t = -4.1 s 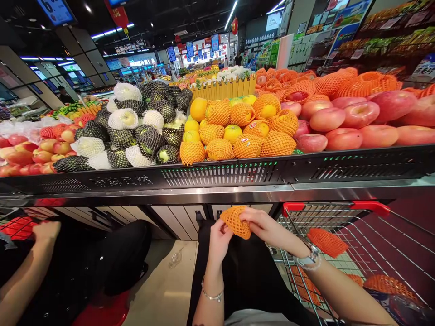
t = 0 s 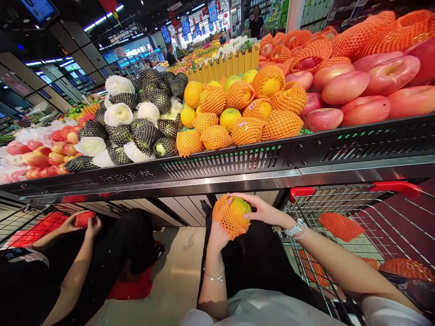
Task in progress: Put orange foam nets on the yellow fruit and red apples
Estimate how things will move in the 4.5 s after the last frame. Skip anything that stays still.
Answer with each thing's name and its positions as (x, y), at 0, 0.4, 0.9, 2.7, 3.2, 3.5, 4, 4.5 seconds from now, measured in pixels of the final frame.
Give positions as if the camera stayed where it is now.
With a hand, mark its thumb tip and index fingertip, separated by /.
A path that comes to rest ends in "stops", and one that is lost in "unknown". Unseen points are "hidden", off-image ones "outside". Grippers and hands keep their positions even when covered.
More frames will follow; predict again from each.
orange foam net: (229, 217) (218, 213) (218, 215) (222, 210) (219, 212) (216, 212) (220, 215) (223, 212)
yellow papaya: (236, 210) (218, 204) (219, 204) (223, 204) (221, 207) (219, 207) (222, 210) (224, 209)
left hand: (245, 224)/(231, 198) (211, 207)/(206, 196) (212, 206)/(206, 196) (222, 210)/(214, 195) (225, 214)/(212, 197) (222, 212)/(209, 197) (223, 215)/(215, 198) (226, 217)/(216, 196)
right hand: (241, 216)/(229, 194) (232, 215)/(233, 195) (233, 214)/(235, 215) (235, 210)/(241, 210) (237, 208)/(234, 200) (239, 203)/(241, 196) (234, 216)/(243, 217) (237, 208)/(241, 200)

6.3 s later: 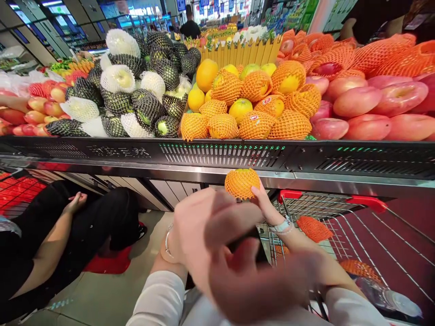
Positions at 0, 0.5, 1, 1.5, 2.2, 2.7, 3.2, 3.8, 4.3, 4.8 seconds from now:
orange foam net: (242, 184) (234, 200) (230, 205) (230, 123) (189, 102) stops
yellow papaya: (242, 183) (233, 197) (230, 202) (229, 121) (189, 102) stops
orange foam net: hidden hidden hidden hidden hidden hidden (323, 195) (222, 199) (214, 198) (217, 204)
right hand: (249, 186)/(248, 170) (247, 205)/(236, 177) (238, 211)/(228, 184) (214, 142)/(230, 100) (220, 124)/(219, 95) unknown

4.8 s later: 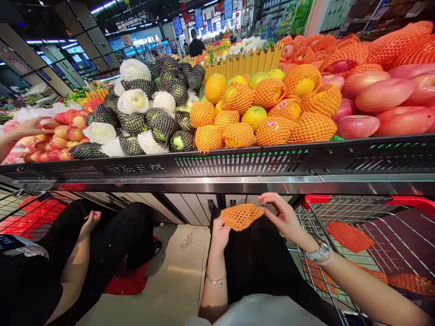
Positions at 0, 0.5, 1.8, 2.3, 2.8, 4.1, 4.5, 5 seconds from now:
orange foam net: (241, 216) (244, 221) hidden hidden (238, 204) (236, 204) (247, 201) (249, 201)
yellow papaya: (215, 88) (215, 88) (212, 90) (209, 54) (258, 178) (236, 196) (249, 197) (250, 199)
left hand: (235, 219)/(238, 217) (248, 227)/(247, 212) unknown
right hand: (262, 208)/(260, 207) (256, 219)/(249, 214) (206, 75)/(220, 77) (208, 83)/(216, 38) (250, 191)/(263, 168) (250, 205)/(251, 205) (266, 188)/(267, 191) (257, 188)/(249, 183)

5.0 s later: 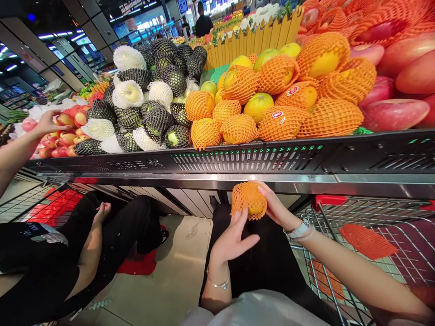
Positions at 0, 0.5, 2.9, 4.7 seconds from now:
orange foam net: (249, 201) (248, 208) (303, 40) (303, 40)
yellow papaya: (249, 199) (249, 206) (304, 37) (304, 37)
orange foam net: hidden hidden (349, 208) (220, 216)
left hand: (257, 235)/(250, 205) (232, 202)/(245, 197) (214, 204)/(217, 198) (226, 217)/(220, 205)
right hand: (257, 187)/(250, 181) (251, 198)/(247, 185) (352, 192)/(355, 201) (238, 226)/(229, 215)

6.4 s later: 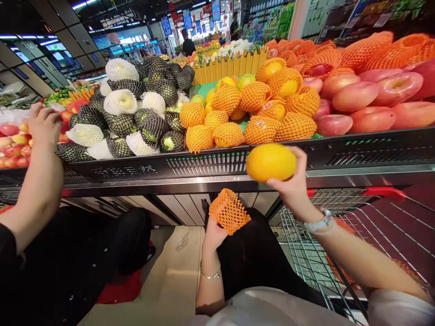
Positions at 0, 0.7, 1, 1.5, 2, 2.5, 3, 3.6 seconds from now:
orange foam net: (229, 211) (241, 214) (234, 216) (230, 216) (239, 212) (245, 212) (235, 214) (250, 203)
yellow papaya: (271, 163) (254, 205) (238, 206) (230, 204) (239, 204) (245, 205) (238, 209) (252, 201)
left hand: (168, 173)/(176, 166) (261, 227)/(240, 194) (230, 206)/(229, 197) (228, 208)/(228, 200) (240, 218)/(238, 202) (238, 210)/(236, 197) (229, 210)/(222, 198) (216, 210)/(221, 205)
right hand: (263, 179)/(287, 147) (258, 223)/(255, 186) (247, 223)/(249, 187) (244, 218)/(246, 214) (260, 203)/(261, 205) (265, 201)/(267, 205) (245, 223)/(245, 200) (253, 210)/(251, 184)

